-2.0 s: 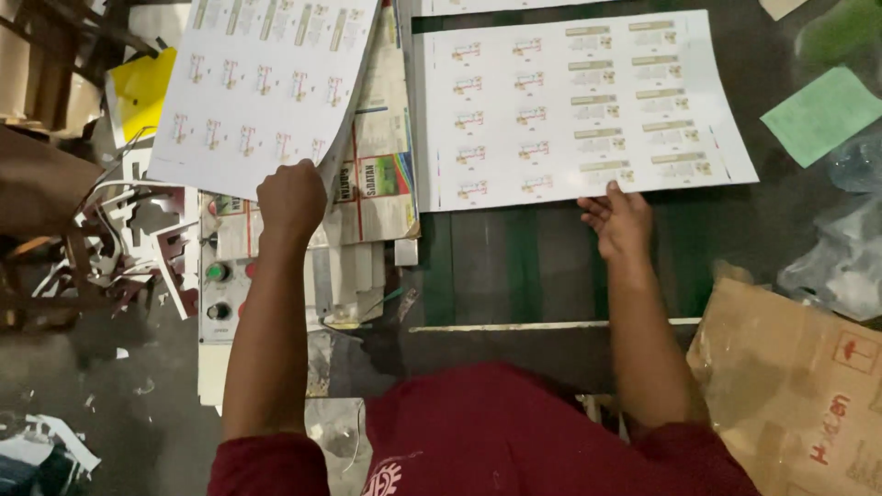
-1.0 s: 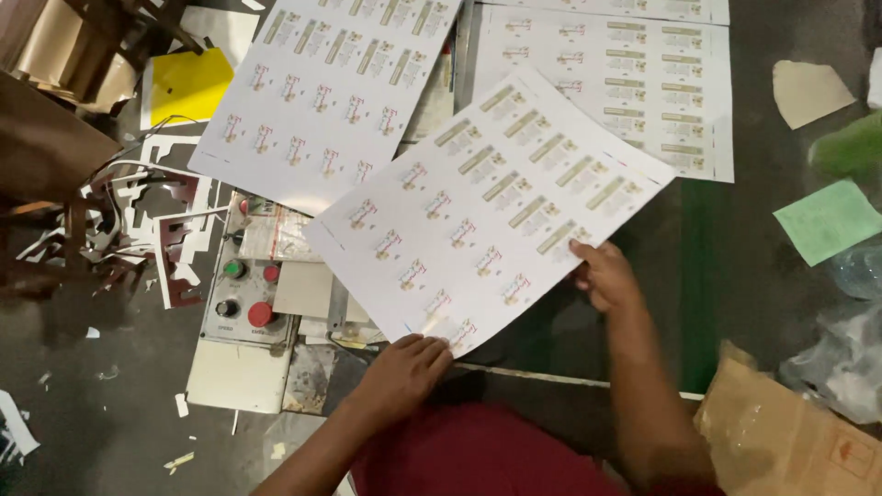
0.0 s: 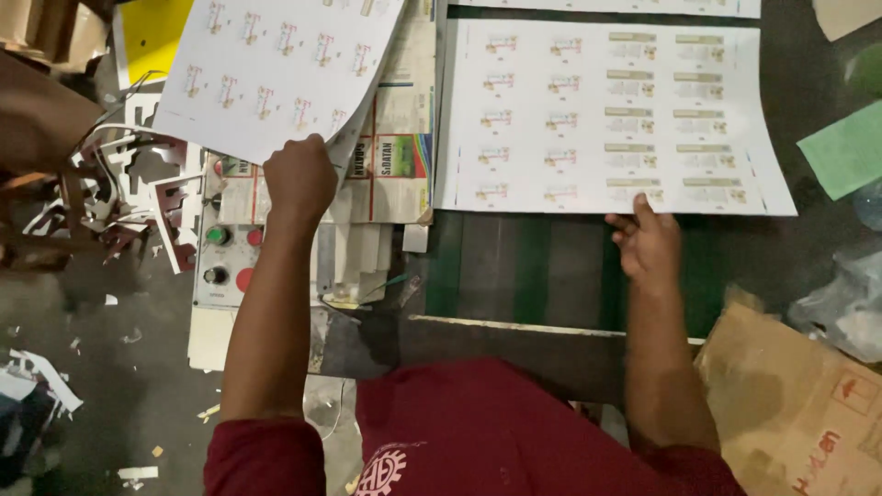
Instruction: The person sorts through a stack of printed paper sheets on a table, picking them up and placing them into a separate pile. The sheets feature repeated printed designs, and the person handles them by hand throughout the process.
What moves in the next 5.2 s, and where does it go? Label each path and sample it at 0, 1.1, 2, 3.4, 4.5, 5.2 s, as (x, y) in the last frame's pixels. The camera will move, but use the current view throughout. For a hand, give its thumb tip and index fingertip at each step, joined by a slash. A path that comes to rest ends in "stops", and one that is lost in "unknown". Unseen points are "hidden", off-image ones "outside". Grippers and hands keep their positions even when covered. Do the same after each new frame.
white printed label sheet: (604, 118) (686, 61) (686, 61) hidden hidden hidden
white printed label sheet: (287, 34) (519, 161) (625, 134) (628, 5) stops
white printed label sheet: hidden (310, 12) (302, 19) (541, 186) (617, 107) (604, 1)
white printed label sheet: hidden hidden hidden (308, 25) (301, 26) (452, 156)
left hand: (315, 159)/(317, 160) (417, 341)/(425, 319) (318, 165)/(315, 174) (456, 365)/(463, 341) (309, 173)/(308, 177) (449, 324)/(457, 300)
right hand: (640, 197)/(639, 190) (581, 218)/(568, 225) (652, 220)/(645, 214) (577, 239)/(564, 238) (615, 192)/(606, 189) (569, 181)/(556, 187)

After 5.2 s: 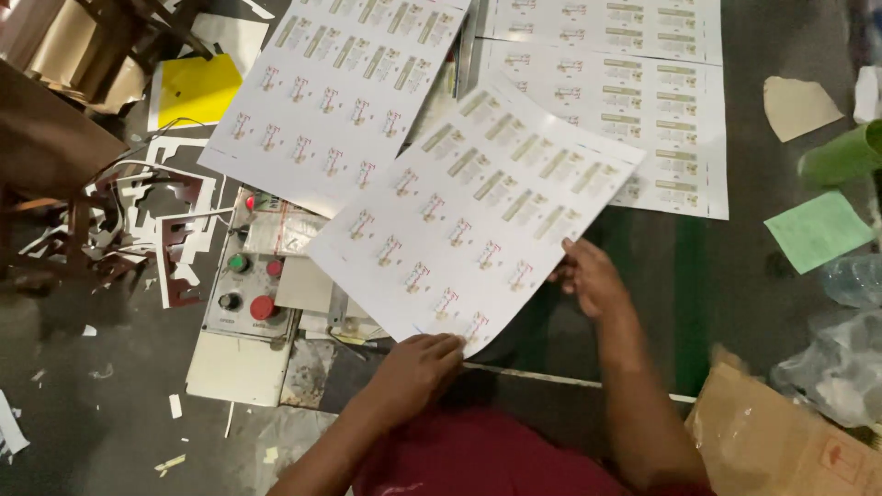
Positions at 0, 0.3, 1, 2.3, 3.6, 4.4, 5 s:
white printed label sheet: (471, 214) (545, 221) (604, 220) (629, 106) (629, 106) hidden hidden
white printed label sheet: (338, 80) (338, 80) (338, 109) (469, 202) (608, 184) (645, 127) (645, 127)
white printed label sheet: hidden hidden hidden (335, 131) (382, 148) (560, 247) (647, 247)
left hand: (451, 371)/(459, 347) (448, 321)/(445, 289) (351, 199)/(349, 202) (435, 365)/(451, 341) (377, 256)/(376, 252) (446, 382)/(447, 358) (380, 208)/(344, 193)
right hand: (567, 246)/(555, 249) (621, 282)/(613, 277) (624, 303)/(616, 302) (565, 231)/(545, 238) (628, 242)/(618, 241) (610, 273)/(604, 275) (661, 325)/(654, 318)

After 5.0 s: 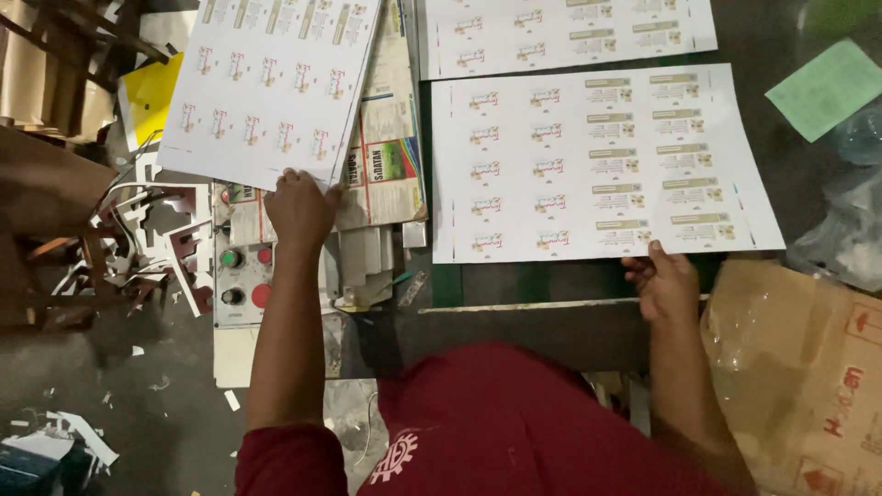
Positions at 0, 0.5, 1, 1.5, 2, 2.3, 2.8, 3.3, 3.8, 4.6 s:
white printed label sheet: (595, 165) (603, 120) (599, 49) (599, 49) (599, 49) (599, 49) (599, 49) (599, 49) hidden hidden
white printed label sheet: (273, 55) (290, 48) (294, 60) (281, 68) (431, 249) (563, 197) (609, 92) (639, 0) stops
white printed label sheet: hidden hidden hidden (289, 142) (289, 142) (289, 142) (338, 94) (351, 119) (469, 183) (586, 156)
white printed label sheet: hidden hidden hidden hidden hidden hidden hidden hidden (282, 76) (267, 62)
left hand: (341, 186)/(301, 178) (311, 183)/(312, 187) (329, 176)/(327, 179) (342, 185)/(343, 198) (455, 371)/(466, 356) (421, 270)/(411, 253) (400, 231)/(376, 199) (399, 261)/(403, 248) (431, 346)/(443, 330) (320, 191)/(309, 197)
right hand: (655, 244)/(647, 239) (639, 199)/(629, 201) (567, 231)/(558, 226) (481, 223)/(470, 220) (528, 195)/(522, 198) (610, 224)/(608, 221) (610, 192)/(608, 186) (585, 172)/(572, 175) (567, 177)/(560, 184) (640, 229)/(636, 226)

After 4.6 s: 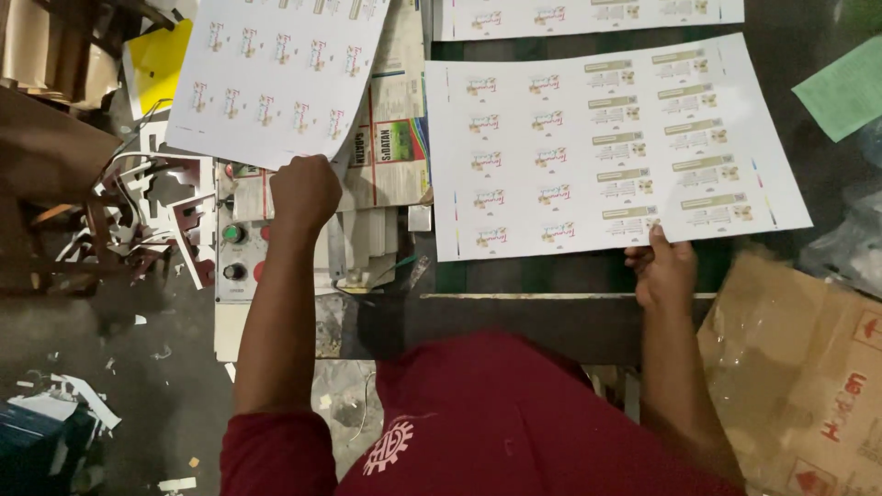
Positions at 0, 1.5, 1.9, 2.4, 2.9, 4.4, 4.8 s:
white printed label sheet: (606, 149) (576, 16) (576, 16) (576, 16) hidden hidden hidden
white printed label sheet: (283, 41) (521, 147) (633, 158) (629, 121) (644, 41) stops
white printed label sheet: hidden (296, 40) (296, 40) (305, 35) (361, 59) (640, 131) (643, 80)
white printed label sheet: hidden hidden hidden hidden (249, 41) (317, 38) (357, 62)
left hand: (333, 176)/(322, 181) (436, 324)/(452, 301) (372, 191)/(345, 171) (334, 171)/(333, 178) (399, 202)/(401, 201) (348, 154)/(338, 164) (388, 188)/(392, 192)
right hand: (657, 226)/(653, 222) (568, 173)/(562, 171) (644, 226)/(641, 222) (612, 191)/(611, 183) (571, 209)/(560, 207) (625, 208)/(619, 202) (589, 226)/(579, 228)

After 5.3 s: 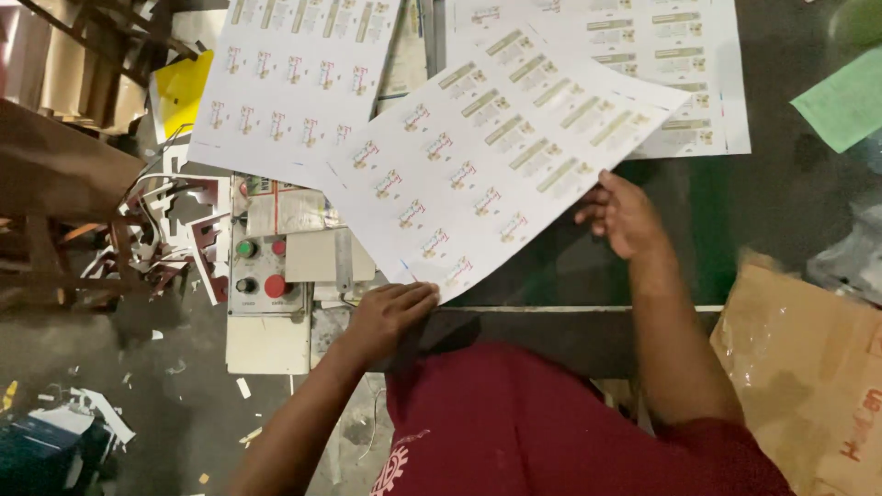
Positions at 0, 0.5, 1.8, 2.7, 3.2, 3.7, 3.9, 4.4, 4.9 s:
white printed label sheet: (493, 158) (587, 169) (585, 93) (585, 93) (585, 93) (585, 93) (585, 93) hidden hidden
white printed label sheet: (296, 55) (296, 55) (347, 70) (608, 188) (619, 176) (616, 58) stops
white printed label sheet: hidden hidden (251, 59) (251, 59) (310, 64) (324, 50) (375, 88) (528, 170) (654, 204)
white printed label sheet: hidden hidden hidden hidden hidden hidden (282, 69) (282, 69) (306, 56)
left hand: (420, 312)/(433, 291) (383, 179)/(361, 168) (410, 209)/(414, 208) (364, 176)/(342, 159) (339, 160)/(338, 166) (331, 154)/(327, 169) (407, 211)/(408, 216) (450, 318)/(450, 294) (361, 173)/(337, 170)
right hand: (606, 172)/(588, 180) (663, 237)/(656, 232) (574, 227)/(564, 220) (665, 263)/(660, 252) (644, 266)/(639, 264) (632, 248)/(623, 243) (580, 240)/(570, 233) (599, 202)/(591, 202) (681, 277)/(680, 268)

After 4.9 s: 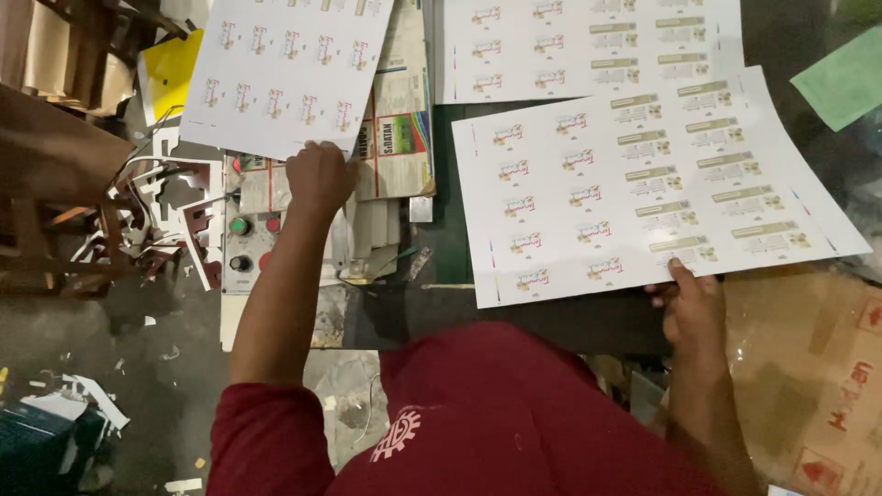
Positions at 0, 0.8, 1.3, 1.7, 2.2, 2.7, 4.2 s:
white printed label sheet: (645, 186) (596, 129) (583, 27) (583, 27) (583, 27) (583, 27) hidden
white printed label sheet: (289, 34) (292, 35) (444, 95) (553, 171) (620, 186) (603, 149) (591, 32)
white printed label sheet: hidden hidden (291, 43) (291, 43) (289, 44) (306, 39) (624, 174)
left hand: (351, 160)/(327, 157) (318, 140)/(315, 150) (445, 263)/(460, 247) (440, 308)/(437, 278) (360, 160)/(344, 150) (347, 134)/(328, 144) (430, 187)/(387, 170)
right hand: (673, 260)/(671, 252) (628, 209)/(612, 213) (558, 193)/(539, 194) (623, 212)/(616, 207) (668, 251)/(666, 244) (639, 217)/(629, 215) (669, 243)/(663, 236)

